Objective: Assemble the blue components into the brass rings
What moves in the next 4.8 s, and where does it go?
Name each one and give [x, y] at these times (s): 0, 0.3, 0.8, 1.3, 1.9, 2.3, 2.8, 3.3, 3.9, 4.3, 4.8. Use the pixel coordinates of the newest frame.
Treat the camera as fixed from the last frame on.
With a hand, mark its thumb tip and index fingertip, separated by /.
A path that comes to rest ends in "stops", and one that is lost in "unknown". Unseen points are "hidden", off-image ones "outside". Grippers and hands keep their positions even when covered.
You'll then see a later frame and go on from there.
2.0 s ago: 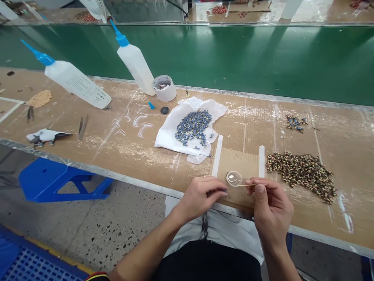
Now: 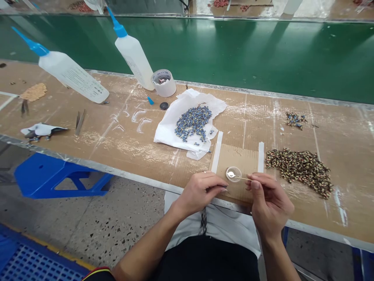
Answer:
small blue component: [226, 187] [223, 184] [225, 189] [230, 189] [232, 192] [231, 194] [229, 197] [229, 198] [229, 196] stops
small brass ring: hidden hidden [287, 176] [253, 191] [237, 191] [236, 193] [233, 195] [231, 196] [232, 193] stops
left hand: [227, 189]/[229, 190] [221, 185]/[224, 185] [222, 189]/[227, 191] [228, 189]/[237, 188] [233, 194]/[235, 194] [230, 191]/[229, 197] [228, 194]/[225, 201] [226, 195]/[223, 201] [228, 194]/[225, 199] [229, 194]/[233, 195] [229, 193]/[226, 200]
right hand: [252, 182]/[251, 180] [250, 178]/[249, 166] [290, 178]/[289, 178] [256, 196]/[256, 194] [239, 196]/[238, 195] [237, 199]/[237, 200] [235, 201]/[237, 205] [232, 198]/[237, 208] [232, 197]/[233, 204] [238, 199]/[237, 198] [236, 197]/[234, 195]

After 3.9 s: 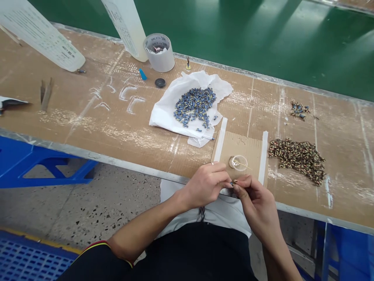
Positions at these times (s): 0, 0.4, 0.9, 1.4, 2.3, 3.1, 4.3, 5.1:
small blue component: [232, 184] [235, 182] [233, 183] [233, 187] [244, 197] [236, 185] [252, 201] [306, 109]
small brass ring: [235, 182] [239, 181] [237, 182] [236, 184] [247, 197] [238, 184] [255, 201] [307, 111]
left hand: [232, 182]/[227, 188] [234, 182]/[236, 184] [233, 181]/[228, 188] [231, 184]/[226, 191] [249, 198]/[237, 207] [232, 182]/[227, 189] [198, 118]/[202, 117] [185, 112]/[184, 117]
right hand: [236, 186]/[236, 192] [242, 187]/[241, 187] [239, 186]/[236, 184] [238, 187]/[240, 195] [249, 201]/[249, 202] [241, 187]/[240, 193] [262, 206]/[253, 205] [314, 117]/[307, 117]

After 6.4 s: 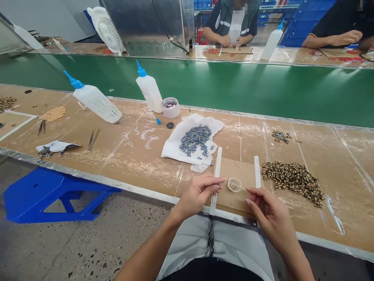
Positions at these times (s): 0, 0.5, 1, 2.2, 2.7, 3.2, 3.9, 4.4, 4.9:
thin wooden toothpick: [240, 187] [235, 182] [238, 181] [237, 195] [236, 196] [243, 188] [238, 185] stops
small blue component: [221, 185] [223, 196] [228, 205] [230, 198] [230, 198] [229, 199] [224, 194] [226, 197] [226, 198]
small brass ring: hidden hidden hidden hidden hidden hidden [278, 184] [278, 187] [259, 199]
left hand: [220, 187]/[228, 183] [221, 196]/[223, 195] [229, 205]/[228, 208] [231, 201]/[230, 203] [231, 201]/[230, 204] [230, 203]/[229, 203] [225, 196]/[222, 195] [226, 200]/[226, 199] [227, 202]/[227, 201]
right hand: [249, 201]/[247, 192] [238, 183]/[233, 184] [246, 181]/[242, 185] [245, 196]/[246, 193] [244, 197]/[245, 194] [252, 191]/[254, 190] [285, 190]/[280, 185] [282, 191]/[279, 188] [260, 203]/[262, 199]

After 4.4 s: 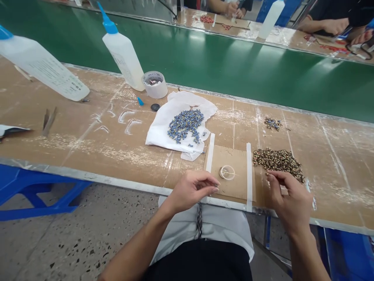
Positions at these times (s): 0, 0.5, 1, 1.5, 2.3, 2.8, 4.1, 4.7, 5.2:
small blue component: [218, 187] [218, 188] [220, 190] [219, 191] [216, 194] [221, 191] [218, 196] [228, 215] [233, 214]
small brass ring: [267, 174] [250, 186] [224, 189] [223, 190] [219, 193] [224, 190] [220, 195] [231, 216] [236, 214]
left hand: [218, 190]/[218, 188] [220, 192]/[219, 190] [219, 192]/[221, 192] [217, 188]/[217, 194] [211, 192]/[213, 198] [220, 192]/[221, 193] [212, 192]/[214, 200] [232, 220]/[221, 231] [235, 210]/[227, 234]
right hand: [271, 178]/[268, 175] [251, 190]/[253, 186] [226, 194]/[226, 191] [224, 195]/[223, 195] [220, 195]/[225, 204] [226, 194]/[226, 195] [224, 197]/[223, 203] [232, 216]/[230, 215] [237, 213]/[236, 214]

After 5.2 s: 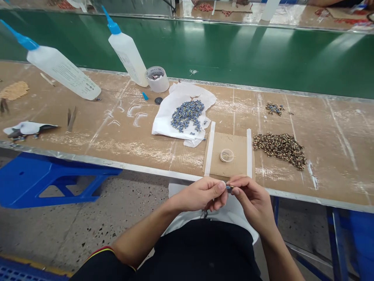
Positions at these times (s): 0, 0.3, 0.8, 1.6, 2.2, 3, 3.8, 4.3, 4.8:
small blue component: [228, 189] [227, 187] [228, 192] [225, 189] [227, 195] [221, 197] [275, 123] hidden hidden
small brass ring: [231, 188] [230, 187] [230, 191] [227, 189] [230, 194] [223, 195] [277, 123] hidden hidden
small blue component: hidden hidden hidden hidden hidden hidden hidden [180, 119] [179, 133]
left hand: [229, 183]/[223, 205] [226, 190]/[221, 199] [218, 193]/[217, 202] [215, 192]/[217, 199] [218, 191]/[218, 202] [212, 193]/[212, 201] [185, 126]/[187, 121] [180, 120]/[181, 123] [181, 128]/[183, 137]
right hand: [233, 189]/[232, 189] [233, 189]/[232, 191] [231, 194]/[232, 200] [230, 191]/[230, 195] [231, 196]/[231, 202] [223, 195]/[226, 204] [277, 124]/[277, 129] [294, 148]/[288, 150] [282, 166]/[280, 167]

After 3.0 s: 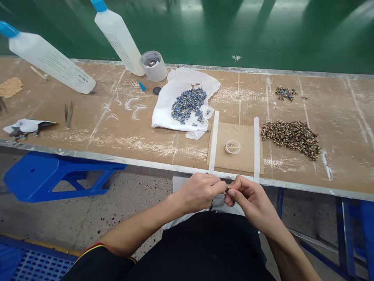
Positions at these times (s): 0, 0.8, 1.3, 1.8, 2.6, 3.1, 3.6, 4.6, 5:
thin wooden toothpick: [236, 148] [236, 148] [236, 148] [236, 148] [236, 148] [232, 148] [232, 143] [237, 157] [236, 158]
small blue component: [227, 190] [287, 110] hidden hidden hidden hidden hidden hidden hidden
small brass ring: [229, 188] [289, 110] hidden hidden hidden hidden hidden hidden hidden
small blue component: hidden hidden [181, 109] [181, 124] [219, 149] [217, 156] [220, 160] [230, 163] [229, 163]
left hand: [217, 186]/[217, 194] [186, 117]/[189, 111] [180, 111]/[182, 114] [182, 118]/[184, 128] [213, 156]/[221, 150] [217, 158]/[218, 159] [219, 162]/[222, 162] [229, 166]/[229, 166] [229, 166]/[230, 167]
right hand: [229, 188]/[233, 198] [289, 110]/[288, 116] [309, 137]/[301, 139] [293, 157]/[289, 158] [291, 157]/[288, 158] [240, 154]/[238, 152] [239, 142]/[235, 145] [247, 156]/[246, 156] [245, 157]/[244, 156]

